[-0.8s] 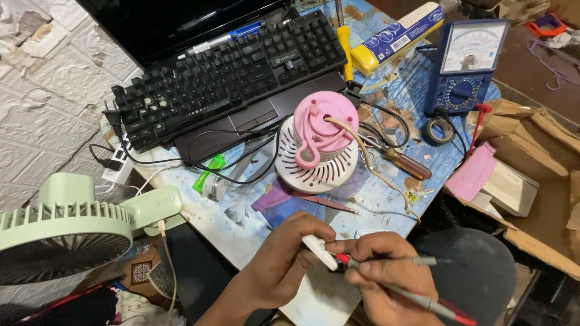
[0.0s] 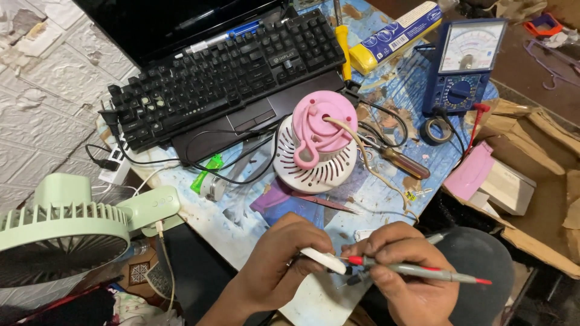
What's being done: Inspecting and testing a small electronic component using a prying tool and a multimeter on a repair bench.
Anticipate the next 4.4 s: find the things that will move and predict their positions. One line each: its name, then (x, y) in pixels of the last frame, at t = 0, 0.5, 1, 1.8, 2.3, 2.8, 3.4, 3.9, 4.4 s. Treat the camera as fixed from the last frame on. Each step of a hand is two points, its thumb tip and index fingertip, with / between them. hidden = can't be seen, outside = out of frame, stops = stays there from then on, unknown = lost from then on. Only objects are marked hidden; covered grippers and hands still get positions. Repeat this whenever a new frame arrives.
small white plastic switch: (323, 260) (317, 232) (308, 222) (308, 226) (309, 227) (309, 226) (309, 227) (305, 227) (314, 229)
gray and red multimeter probe: (410, 270) (412, 264) (394, 270) (366, 269) (365, 265) (363, 264) (360, 267) (356, 274) (374, 267)
gray and black multimeter probe: (399, 257) (401, 249) (377, 239) (359, 237) (358, 235) (360, 236) (359, 239) (357, 248) (375, 243)
left hand: (316, 262)/(330, 249) (317, 239)/(317, 225) (308, 229)/(311, 220) (308, 227)/(313, 222) (310, 229)/(313, 223) (309, 226)/(311, 226) (310, 226)/(312, 227) (308, 229)/(307, 221) (313, 236)/(330, 228)
right hand: (380, 266)/(380, 253) (396, 255)/(377, 244) (362, 265)/(356, 250) (340, 270)/(334, 242) (340, 268)/(334, 243) (338, 267)/(334, 243) (337, 266)/(333, 243) (334, 269)/(331, 248) (346, 261)/(345, 242)

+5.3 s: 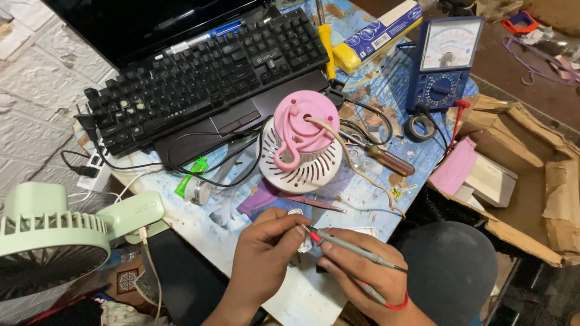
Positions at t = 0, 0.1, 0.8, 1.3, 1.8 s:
small white plastic switch: (300, 232) (302, 231) (294, 228) (297, 239) (299, 251)
gray and red multimeter probe: (349, 269) (350, 270) (372, 246) (416, 221) (372, 264)
gray and black multimeter probe: (353, 247) (354, 248) (337, 264) (347, 262) hidden
left hand: (302, 228)/(312, 223) (303, 227)/(314, 223) (297, 228)/(306, 222) (320, 252)/(334, 241) (300, 252)/(313, 246)
right hand: (322, 267)/(326, 243) (323, 265)/(326, 238) (356, 239)/(341, 227) (439, 209)/(418, 209) (349, 274)/(345, 275)

